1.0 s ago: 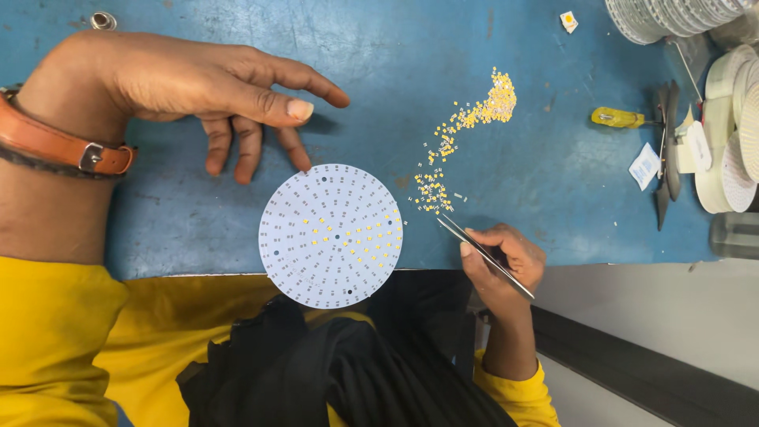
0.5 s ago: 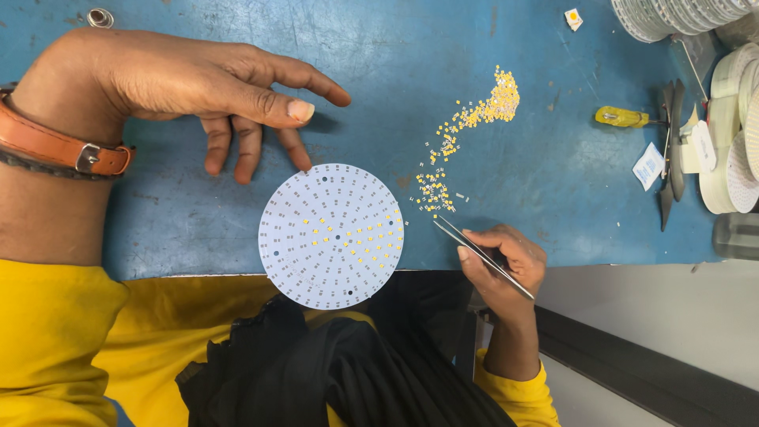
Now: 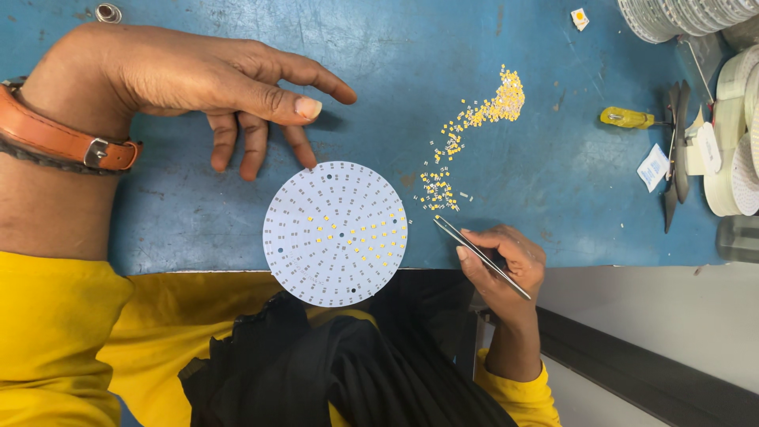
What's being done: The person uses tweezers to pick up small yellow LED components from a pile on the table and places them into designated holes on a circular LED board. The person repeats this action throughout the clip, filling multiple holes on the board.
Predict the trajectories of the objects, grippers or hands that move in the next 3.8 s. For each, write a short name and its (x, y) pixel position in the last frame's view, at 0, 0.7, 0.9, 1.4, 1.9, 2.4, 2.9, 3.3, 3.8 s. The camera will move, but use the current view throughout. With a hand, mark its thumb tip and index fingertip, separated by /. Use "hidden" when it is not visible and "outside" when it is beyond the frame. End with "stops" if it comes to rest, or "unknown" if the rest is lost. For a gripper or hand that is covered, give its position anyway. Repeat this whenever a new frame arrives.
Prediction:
metal tweezers: (484, 257) (460, 288) (458, 287) (480, 246) (468, 244) (525, 253) (496, 266) (467, 274) (471, 272)
small yellow LED chip: (438, 217) (399, 262) (397, 261) hidden hidden hidden hidden hidden hidden
small yellow LED chip: hidden hidden hidden hidden (421, 201) (479, 231) (433, 248) (404, 249) (402, 248)
right hand: (456, 248)/(466, 233) (428, 283)/(438, 269) (425, 283)/(436, 271) (456, 234)/(463, 223) (444, 230)/(453, 217) (525, 249)/(515, 246) (469, 267)/(476, 254) (437, 272)/(443, 257) (444, 273)/(450, 254)

